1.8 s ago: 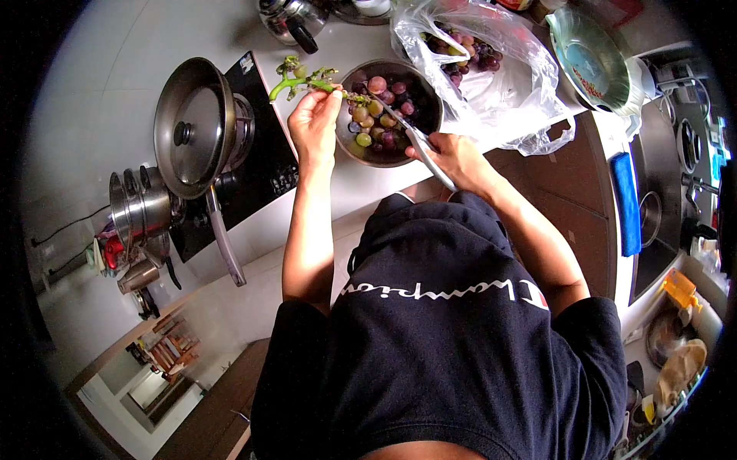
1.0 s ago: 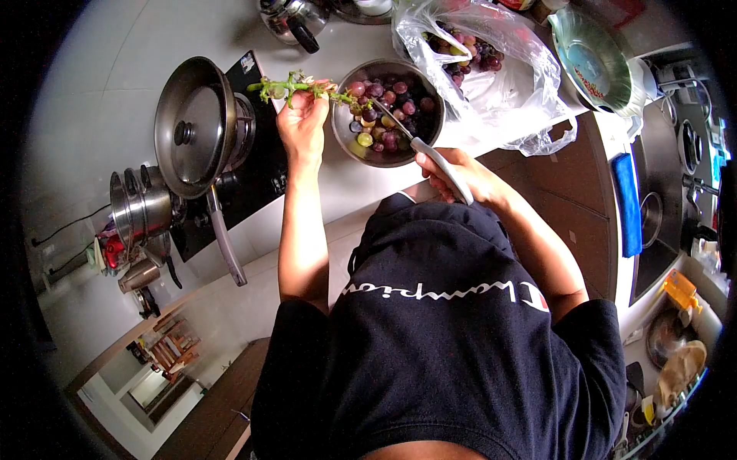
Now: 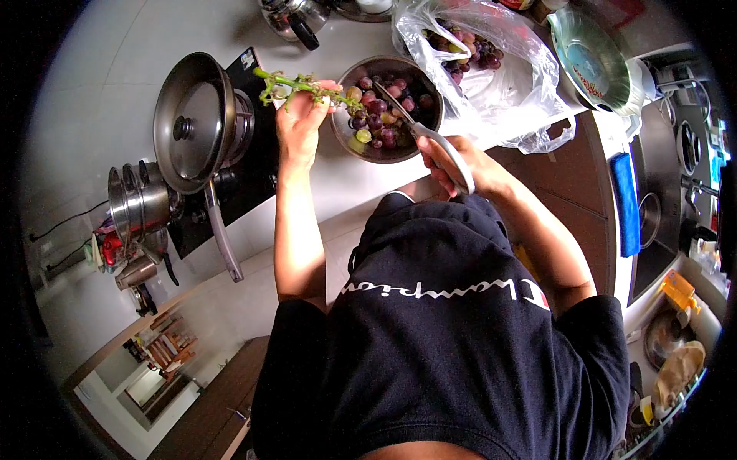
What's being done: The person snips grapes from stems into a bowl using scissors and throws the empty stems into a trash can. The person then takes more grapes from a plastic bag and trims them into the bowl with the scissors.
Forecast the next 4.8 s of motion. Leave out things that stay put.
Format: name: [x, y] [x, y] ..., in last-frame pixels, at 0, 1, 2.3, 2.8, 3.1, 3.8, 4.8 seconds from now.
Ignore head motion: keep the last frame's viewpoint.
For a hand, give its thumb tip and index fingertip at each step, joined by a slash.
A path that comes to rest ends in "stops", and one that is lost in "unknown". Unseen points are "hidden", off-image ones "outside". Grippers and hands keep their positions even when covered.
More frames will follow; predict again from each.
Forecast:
grey-handled scissors: [416, 127] [404, 141] [407, 151] [399, 146] [402, 144] [400, 136] [408, 135]
left hand: [326, 96]/[329, 84] [335, 98]/[337, 86] [308, 86]/[309, 73] unknown
right hand: [421, 139]/[432, 170] [410, 148]/[422, 179] [412, 157]/[414, 192] [402, 154]/[411, 185] [405, 158]/[418, 186] [408, 142]/[404, 176] [412, 139]/[417, 176]

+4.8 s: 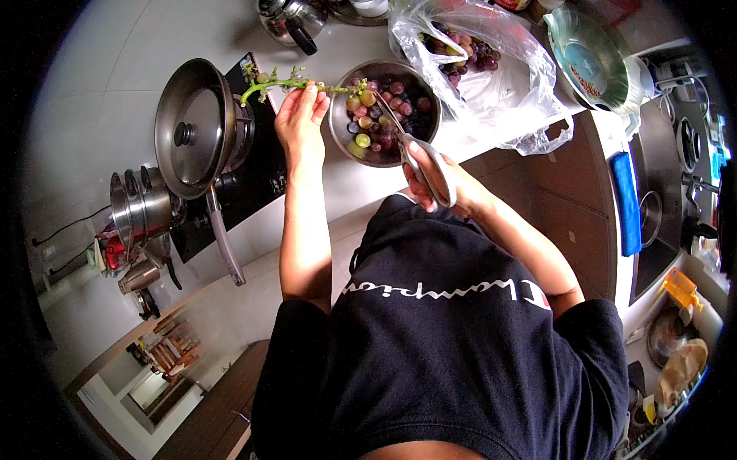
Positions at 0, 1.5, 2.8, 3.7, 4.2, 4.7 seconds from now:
grey-handled scissors: [405, 139] [395, 133] [396, 123] [415, 145] stops
left hand: [310, 89]/[311, 86] [315, 87]/[314, 86] [307, 89]/[310, 87] [319, 96]/[321, 87] [323, 96]/[325, 84] [326, 98]/[328, 87]
right hand: [409, 144]/[415, 180] [415, 129]/[405, 174] [409, 124]/[406, 162] [413, 166]/[427, 176] [409, 172]/[442, 165] [410, 166]/[434, 161]

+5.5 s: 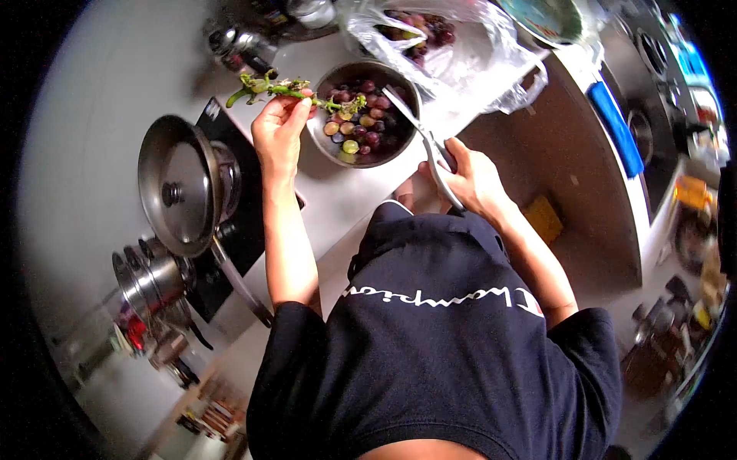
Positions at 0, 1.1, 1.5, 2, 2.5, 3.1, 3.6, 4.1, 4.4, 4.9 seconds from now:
grey-handled scissors: [427, 138] [522, 387] [519, 385] [551, 332] [495, 207] [470, 118] [476, 115] [511, 56] [516, 14] [492, 61]
thick green grape stem: [295, 93] [550, 341] [548, 329] hidden hidden hidden hidden hidden hidden hidden
clear plastic bag of grapes: [443, 48] [443, 48] [443, 48] [443, 48] [443, 48] [443, 48] [438, 40] [442, 38] [422, 27] [414, 35]
left hand: [304, 101]/[305, 92] [547, 340]/[543, 341] [553, 326]/[546, 327] [560, 299]/[544, 306] [367, 165]/[330, 161] [353, 166]/[357, 163] [337, 147]/[312, 146] [419, 44]/[399, 43] [370, 52]/[344, 46] [358, 25]/[359, 20]
right hand: [422, 173]/[446, 167] [519, 384]/[512, 387] [515, 383]/[511, 385] [541, 337]/[542, 334] [487, 225]/[496, 219] [468, 140]/[484, 139] [488, 128]/[497, 118] [515, 63]/[528, 62] [520, 24]/[533, 27] [502, 78]/[512, 77]

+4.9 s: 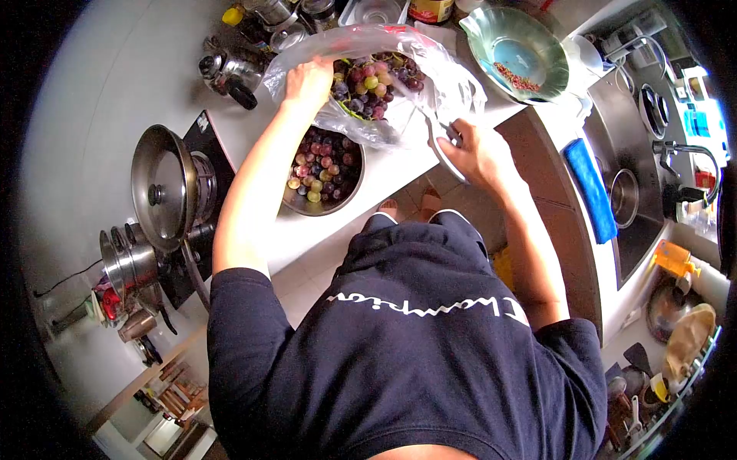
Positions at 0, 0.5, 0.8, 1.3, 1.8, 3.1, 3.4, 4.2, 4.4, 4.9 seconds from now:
grey-handled scissors: [434, 123] [408, 172] [410, 170] [433, 155] [443, 147] [309, 204] [306, 201] [297, 214] [299, 208] [294, 199]
dark grape bunch with thin forked stem: [355, 99] [353, 107] [356, 113] [363, 113] [345, 117] [257, 178] stops
left hand: [321, 73]/[324, 67] [316, 84]/[311, 77] [327, 86]/[319, 90] [347, 86]/[342, 91] [296, 90]/[301, 91] [229, 166]/[236, 165] [228, 166]/[234, 167] [235, 167]/[240, 169] [235, 166]/[241, 170] [239, 169]/[245, 171]
right hand: [438, 143]/[457, 140] [423, 188]/[442, 180] [423, 188]/[441, 180] [441, 174]/[455, 167] [439, 167]/[454, 170] [314, 210]/[335, 233] [322, 200]/[332, 238] [307, 222]/[328, 245] [317, 204]/[328, 245] [324, 179]/[321, 232]

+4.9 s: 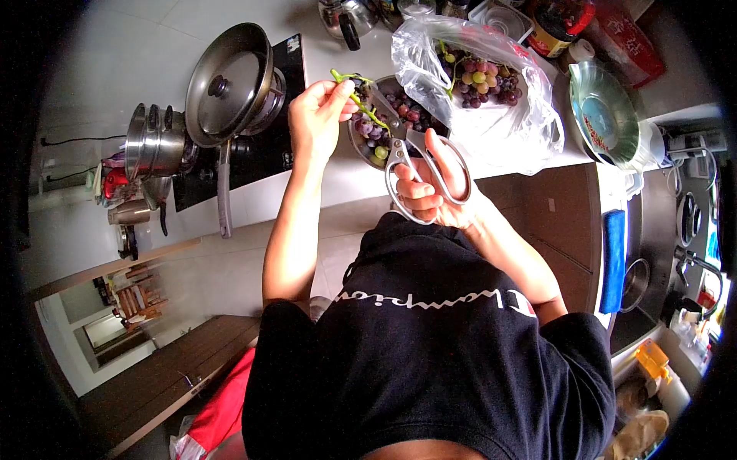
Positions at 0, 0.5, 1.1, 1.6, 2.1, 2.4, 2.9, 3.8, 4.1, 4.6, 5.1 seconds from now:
grey-handled scissors: [398, 133] [399, 137] [410, 139] [406, 141] [412, 150] [410, 147] [413, 148] [406, 152] [412, 144] [405, 144] [402, 147]
dark grape bunch with thin forked stem: [360, 105] [360, 105] [359, 105] [363, 109] [360, 107] [359, 108] [360, 107] [355, 100] [355, 103] [362, 107] [370, 120]
left hand: [349, 84]/[351, 90] [348, 85]/[351, 91] [343, 83]/[350, 87] [351, 88]/[357, 92] [346, 86]/[353, 89] [345, 88]/[354, 91] [339, 86]/[349, 87] [331, 83]/[344, 84] [331, 82]/[345, 83] [348, 92]/[357, 89] [378, 131]/[374, 117]
right hand: [433, 130]/[411, 175] [424, 141]/[413, 183] [430, 141]/[421, 186] [413, 150]/[418, 188] [426, 154]/[420, 193] [421, 153]/[422, 191] [439, 148]/[427, 195] [421, 150]/[413, 193] [422, 146]/[419, 188] [406, 153]/[414, 186] [398, 159]/[406, 185]

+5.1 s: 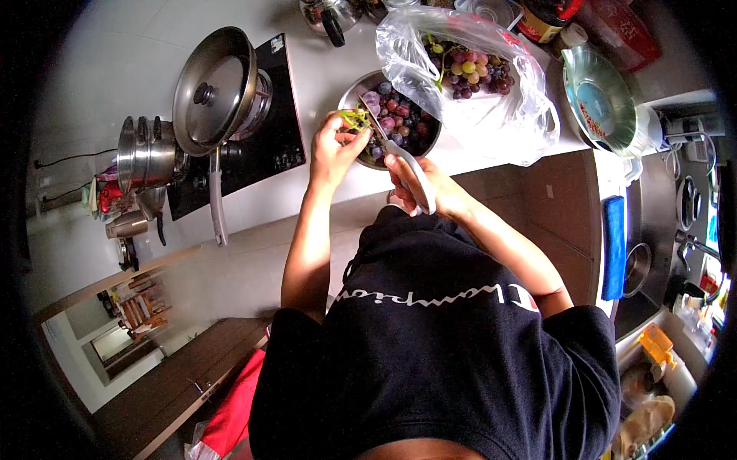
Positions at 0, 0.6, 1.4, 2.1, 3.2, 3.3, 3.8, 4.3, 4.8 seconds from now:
grey-handled scissors: [390, 146] [400, 143] [404, 146] [405, 152] [395, 152] [395, 153] [407, 155] [397, 153] [405, 157]
dark grape bunch with thin forked stem: [357, 118] [343, 107] [335, 103] [333, 97] [326, 95] [326, 95] [313, 97] stops
left hand: [366, 130]/[361, 115] [346, 110]/[352, 107] [337, 105]/[346, 103] [335, 101]/[345, 96] [332, 98]/[335, 97] [333, 98]/[336, 97] [316, 98]/[324, 94] unknown
right hand: [387, 159]/[397, 184] [399, 157]/[409, 182] [404, 155]/[413, 187] [410, 158]/[421, 189] [391, 164]/[404, 190] [391, 164]/[404, 189] [404, 162]/[414, 188] [398, 165]/[411, 190] [404, 168]/[413, 190]

